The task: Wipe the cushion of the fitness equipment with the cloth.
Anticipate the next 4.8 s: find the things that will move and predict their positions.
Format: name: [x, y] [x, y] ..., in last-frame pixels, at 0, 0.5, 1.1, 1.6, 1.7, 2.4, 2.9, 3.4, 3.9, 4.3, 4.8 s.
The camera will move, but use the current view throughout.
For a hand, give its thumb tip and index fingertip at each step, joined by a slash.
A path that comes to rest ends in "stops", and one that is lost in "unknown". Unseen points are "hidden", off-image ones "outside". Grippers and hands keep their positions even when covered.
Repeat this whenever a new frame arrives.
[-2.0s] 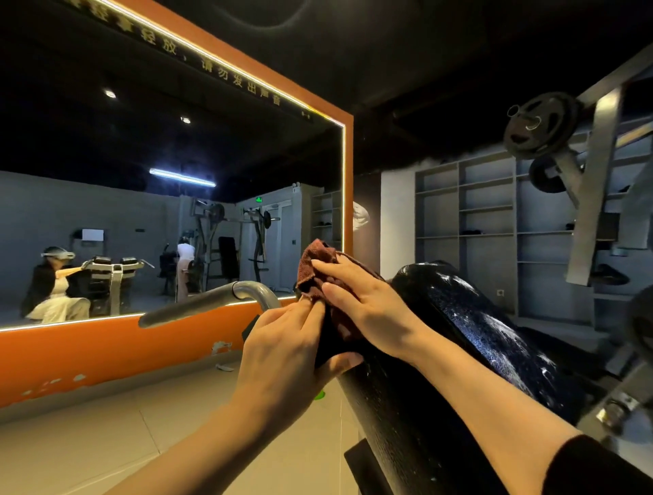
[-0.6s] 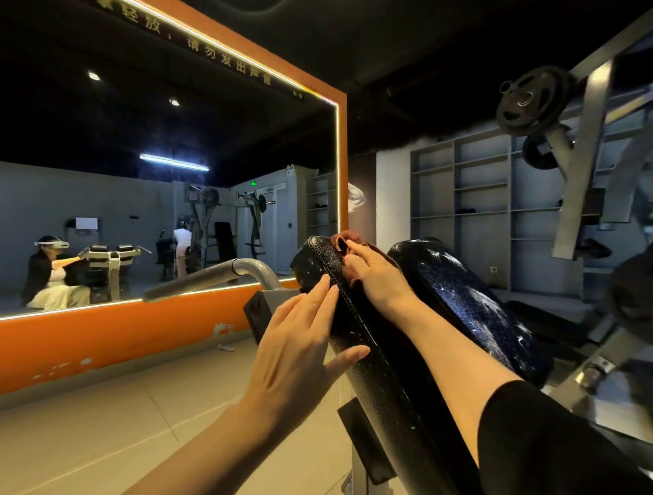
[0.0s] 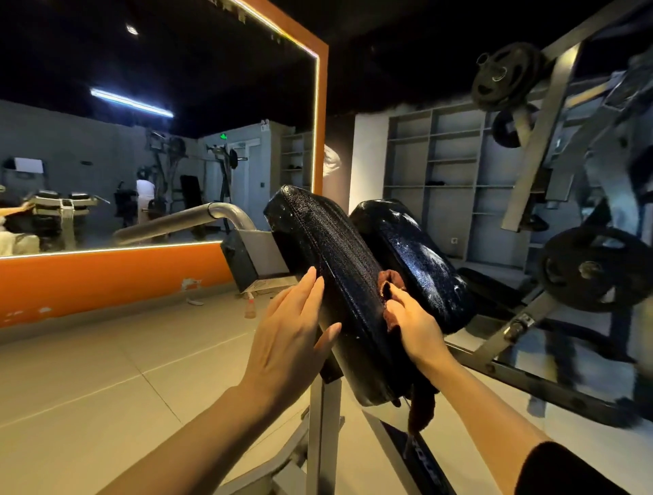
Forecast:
dark reddish-brown cloth: [390, 291] [302, 222] [357, 293] [482, 443] [478, 399] [372, 417] [370, 369] [368, 387] [383, 344] [378, 358] [376, 355]
left hand: [334, 336]/[316, 285] [292, 304]/[284, 258] [333, 354]/[326, 305] [353, 383]/[349, 321] [358, 385]/[358, 318] [366, 383]/[349, 316] [357, 364]/[337, 305] [367, 350]/[343, 300] [376, 355]/[346, 301] [378, 360]/[347, 303] [377, 365]/[349, 302]
right hand: [391, 297]/[388, 280] [293, 234]/[303, 204] [347, 327]/[355, 286] [477, 395]/[458, 357] [476, 360]/[473, 338] [353, 327]/[355, 285] [375, 318]/[361, 287] [354, 303]/[354, 273] [379, 286]/[385, 265] [368, 288]/[368, 267] [353, 278]/[358, 256]

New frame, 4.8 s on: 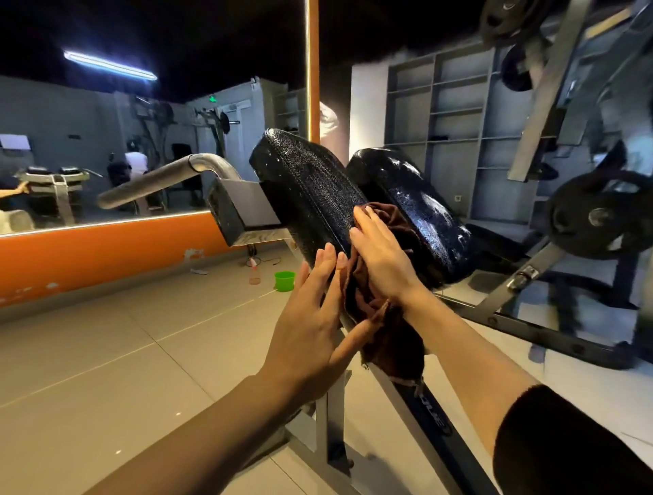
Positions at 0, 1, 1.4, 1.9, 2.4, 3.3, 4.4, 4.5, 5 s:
dark reddish-brown cloth: [375, 304] [340, 229] [349, 224] [358, 314] [416, 260] [293, 169] [263, 145] [269, 151] [315, 224]
left hand: [375, 310]/[344, 249] [264, 205]/[258, 170] [263, 200]/[261, 170] [302, 236]/[288, 192] [339, 274]/[328, 223] [269, 210]/[248, 172] [278, 220]/[238, 180] [277, 219]/[240, 180] [307, 292]/[286, 242]
right hand: [349, 226]/[354, 203] [297, 154]/[290, 151] [289, 150]/[298, 143] [316, 235]/[338, 229] [401, 186]/[432, 205] [286, 181]/[283, 138] [262, 182]/[259, 159] [270, 192]/[267, 171] [315, 259]/[313, 239]

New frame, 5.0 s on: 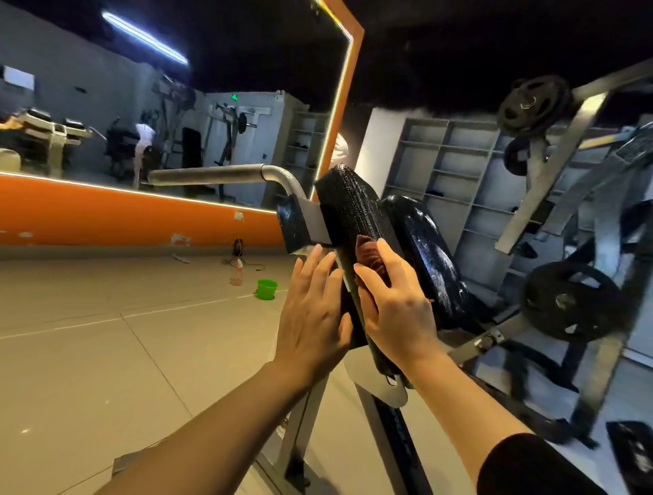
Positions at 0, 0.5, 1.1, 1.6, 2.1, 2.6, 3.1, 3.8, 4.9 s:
dark reddish-brown cloth: [368, 255] [424, 276] [348, 186] [345, 168] [353, 171] [357, 171] [347, 167] [399, 230] [410, 281]
left hand: [348, 310]/[343, 264] [374, 326]/[368, 282] [332, 219]/[322, 204] [331, 230]/[335, 190] [362, 239]/[346, 197] [360, 240]/[346, 197] [360, 239]/[343, 196] [376, 313]/[369, 255] [397, 373]/[387, 303]
right hand: [363, 285]/[362, 267] [410, 303]/[407, 273] [344, 187]/[342, 164] [344, 169]/[339, 152] [351, 178]/[347, 157] [360, 184]/[354, 164] [357, 190]/[347, 163] [402, 250]/[394, 224] [416, 306]/[408, 276]

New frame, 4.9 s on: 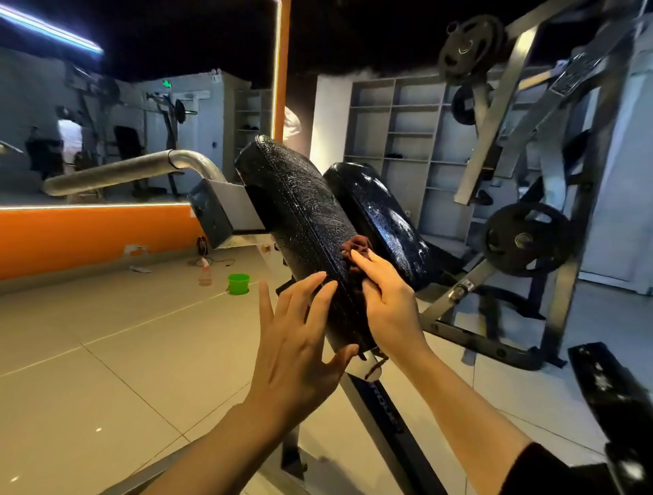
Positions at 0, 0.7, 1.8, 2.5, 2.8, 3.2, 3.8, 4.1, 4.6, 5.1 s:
dark reddish-brown cloth: [356, 253] [386, 301] [340, 330] [378, 314] [324, 335] [388, 364] [401, 264] [340, 232] [368, 245] [381, 255]
left hand: [355, 354]/[332, 282] [335, 377]/[314, 310] [316, 370]/[293, 305] [344, 355]/[325, 301] [322, 317]/[320, 265] [405, 331]/[388, 265] [355, 255]/[352, 221] [336, 293]/[312, 244] [342, 307]/[321, 261] [335, 312]/[319, 264]
right hand: [366, 278]/[353, 248] [396, 324]/[386, 289] [352, 355]/[350, 350] [381, 323]/[373, 284] [349, 366]/[339, 272] [400, 284]/[395, 292] [404, 238]/[414, 213] [329, 264]/[319, 226] [357, 272]/[352, 247] [386, 245]/[378, 230]

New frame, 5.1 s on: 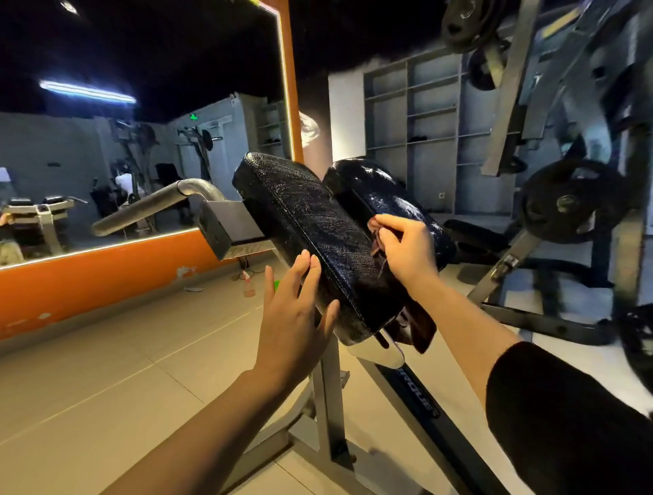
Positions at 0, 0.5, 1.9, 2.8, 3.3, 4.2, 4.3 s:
dark reddish-brown cloth: [379, 243] [343, 234] [291, 167] [294, 164] [311, 174] [288, 152] [288, 151]
left hand: [335, 303]/[314, 260] [331, 295]/[307, 249] [269, 207]/[254, 169] [286, 228]/[253, 176] stops
right hand: [381, 233]/[373, 219] [343, 266]/[336, 235] [296, 188]/[287, 167] [299, 176]/[286, 161] [318, 181]/[303, 169] [303, 174]/[283, 154] [298, 172]/[282, 154]

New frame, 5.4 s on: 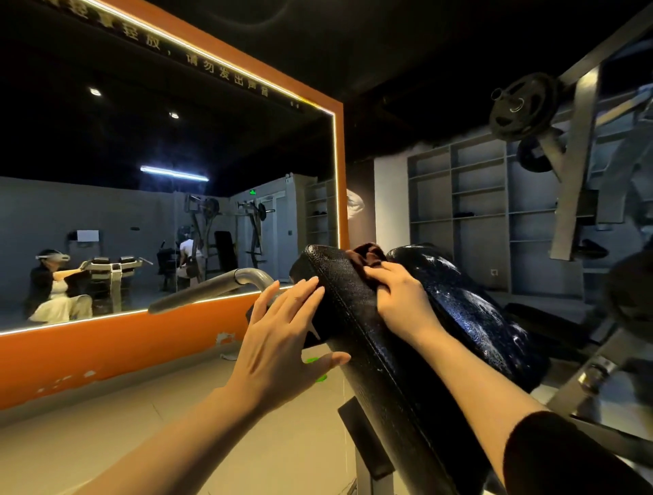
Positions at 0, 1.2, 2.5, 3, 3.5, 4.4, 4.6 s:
dark reddish-brown cloth: [366, 258] [418, 328] [504, 465] [503, 489] [525, 491] [467, 396] [444, 389]
left hand: [352, 352]/[321, 292] [443, 491]/[381, 364] outside/[414, 453] outside/[462, 414] [491, 461]/[492, 433] outside/[400, 394] outside/[401, 396]
right hand: [380, 286]/[364, 266] [426, 366]/[411, 334] outside/[484, 441] outside/[480, 423] outside/[518, 441] [467, 405]/[454, 372] [445, 409]/[430, 372]

